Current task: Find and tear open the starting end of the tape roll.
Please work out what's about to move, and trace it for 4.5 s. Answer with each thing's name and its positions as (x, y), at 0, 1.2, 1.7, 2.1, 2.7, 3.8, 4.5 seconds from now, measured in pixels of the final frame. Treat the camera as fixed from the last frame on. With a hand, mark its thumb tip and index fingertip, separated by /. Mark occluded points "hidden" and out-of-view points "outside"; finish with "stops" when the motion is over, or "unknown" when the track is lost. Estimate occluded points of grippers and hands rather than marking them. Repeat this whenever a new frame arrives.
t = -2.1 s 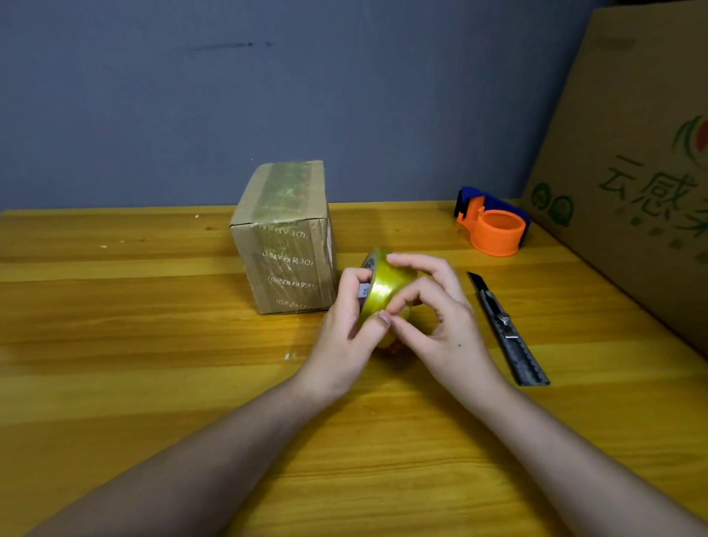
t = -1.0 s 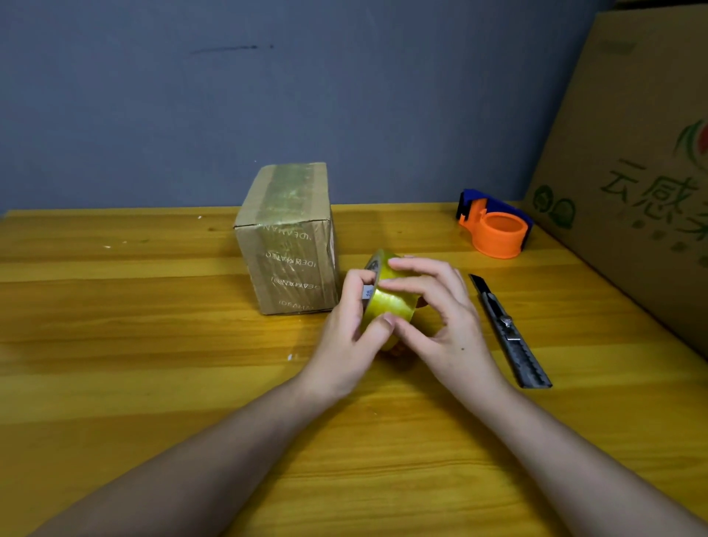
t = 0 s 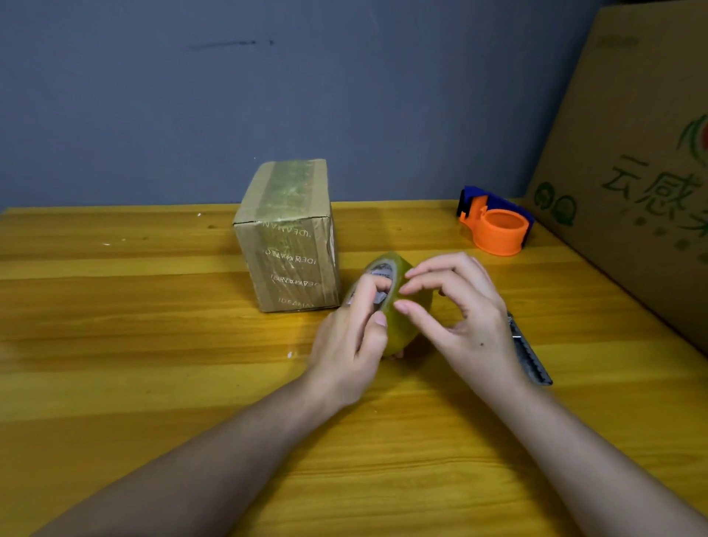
left hand: (386, 305)/(393, 286) (384, 311)/(393, 282) (382, 310)/(389, 281) (378, 308)/(387, 280) (412, 328)/(403, 286) (413, 313)/(406, 280) (403, 296)/(391, 303)
right hand: (397, 295)/(402, 285) (400, 292)/(407, 284) (403, 295)/(407, 292) (394, 303)/(404, 275) (409, 289)/(410, 290) (415, 287)/(429, 280) (415, 291)/(425, 305)

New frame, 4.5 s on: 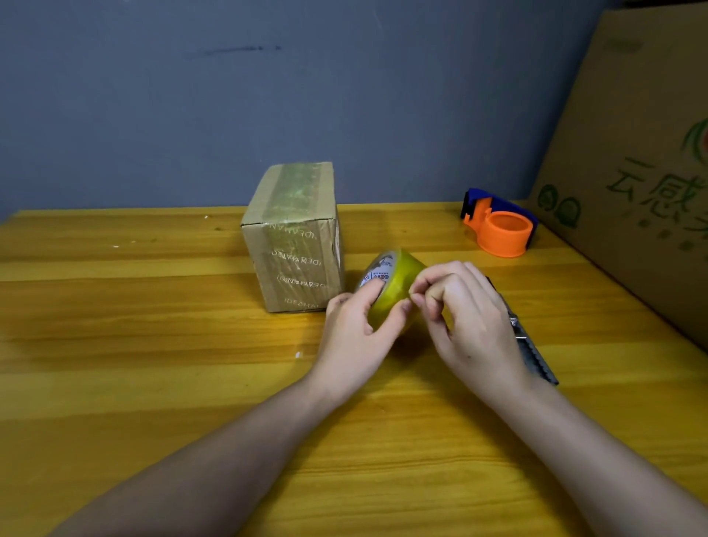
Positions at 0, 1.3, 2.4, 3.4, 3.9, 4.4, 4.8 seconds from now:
yellowish clear tape roll: (392, 288) (397, 290) (390, 287) (409, 297) (415, 303) (405, 291) (406, 294)
left hand: (409, 297)/(397, 303) (416, 305)/(399, 306) (412, 300)/(394, 299) (429, 317)/(419, 315) (437, 316)/(423, 297) (428, 295)/(416, 292) (427, 289)/(419, 303)
right hand: (421, 292)/(432, 306) (424, 278)/(428, 280) (414, 293)/(426, 289) (434, 275)/(434, 275) (438, 267)/(441, 270) (436, 268)/(438, 275) (458, 256)/(455, 260)

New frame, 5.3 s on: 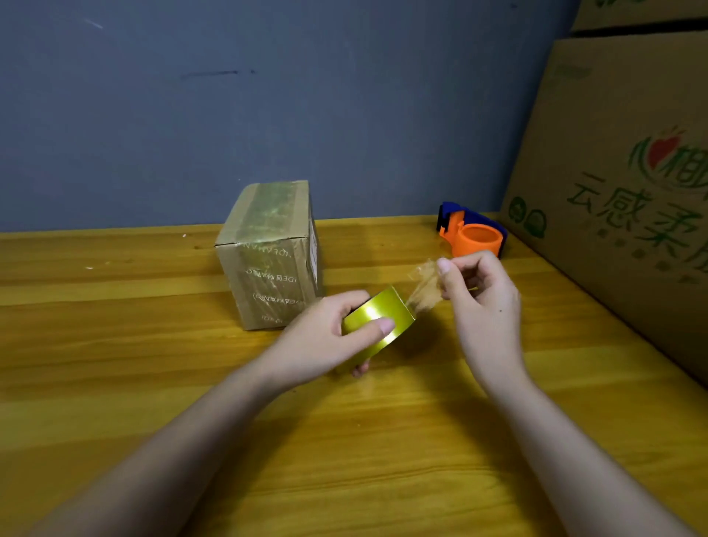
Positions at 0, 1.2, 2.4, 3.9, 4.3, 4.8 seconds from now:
yellowish clear tape roll: (376, 322) (378, 320) (370, 312) (370, 360) (381, 351) (378, 347)
left hand: (394, 319)/(386, 331) (389, 327)/(378, 333) (388, 289)/(368, 323) (388, 331)/(346, 317) (382, 217)/(372, 192) (373, 217)/(365, 210)
right hand: (441, 258)/(441, 273) (471, 249)/(468, 262) (458, 269)/(457, 276) (377, 195)/(390, 205) (372, 202)/(382, 207) (364, 202)/(373, 203)

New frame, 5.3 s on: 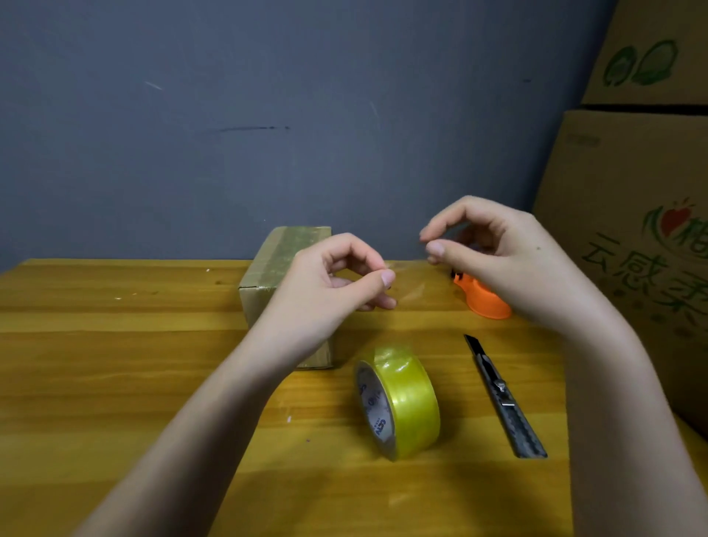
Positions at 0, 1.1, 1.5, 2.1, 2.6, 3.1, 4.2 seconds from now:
yellowish clear tape roll: (398, 403) (375, 391) (375, 390) (380, 398) stops
left hand: (394, 275)/(387, 273) (383, 257)/(381, 268) (381, 258)/(377, 272) (374, 255)/(373, 273) (374, 260)/(373, 281) (370, 261)/(372, 281) (370, 262)/(375, 286)
right hand: (423, 245)/(419, 237) (409, 276)/(434, 258) (410, 275)/(428, 266) (408, 280)/(402, 276) (404, 283)/(401, 270) (403, 282)/(401, 269) (405, 277)/(405, 278)

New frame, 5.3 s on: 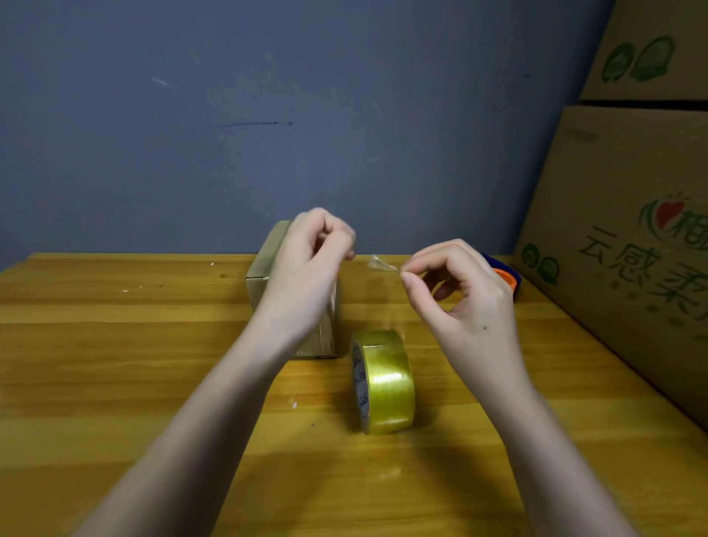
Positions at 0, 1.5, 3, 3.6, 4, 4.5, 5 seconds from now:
yellowish clear tape roll: (383, 382) (383, 382) (382, 382) (384, 375) (381, 366) stops
left hand: (358, 232)/(355, 253) (370, 246)/(390, 269) (408, 340)/(409, 351) (402, 341)/(407, 363) (398, 355)/(401, 372) (401, 367)/(397, 381) (399, 379)/(392, 394)
right hand: (408, 269)/(407, 273) (411, 262)/(402, 271) (396, 260)/(389, 271) (413, 269)/(413, 274) (405, 282)/(404, 289) (394, 298)/(394, 305) (387, 308)/(381, 315)

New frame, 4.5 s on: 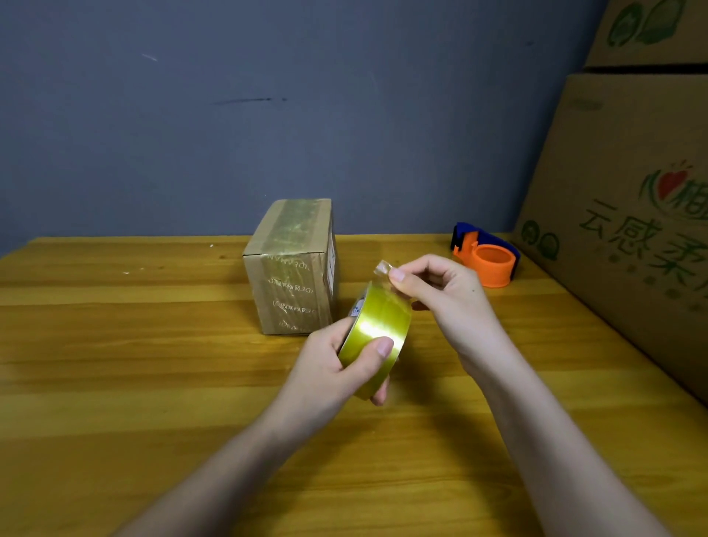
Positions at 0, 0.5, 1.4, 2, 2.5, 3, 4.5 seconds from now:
yellowish clear tape roll: (376, 335) (374, 339) (381, 353) (380, 368) (393, 364) (388, 290) (431, 260)
left hand: (395, 336)/(392, 352) (393, 348)/(387, 363) (406, 377)/(385, 382) (413, 410)/(372, 401) (428, 404)/(398, 378) (402, 330)/(398, 307) (435, 282)/(437, 256)
right hand: (389, 272)/(390, 279) (382, 282)/(377, 289) (404, 274)/(366, 295) (378, 293)/(344, 325) (411, 284)/(369, 319) (411, 277)/(425, 260) (449, 253)/(458, 246)

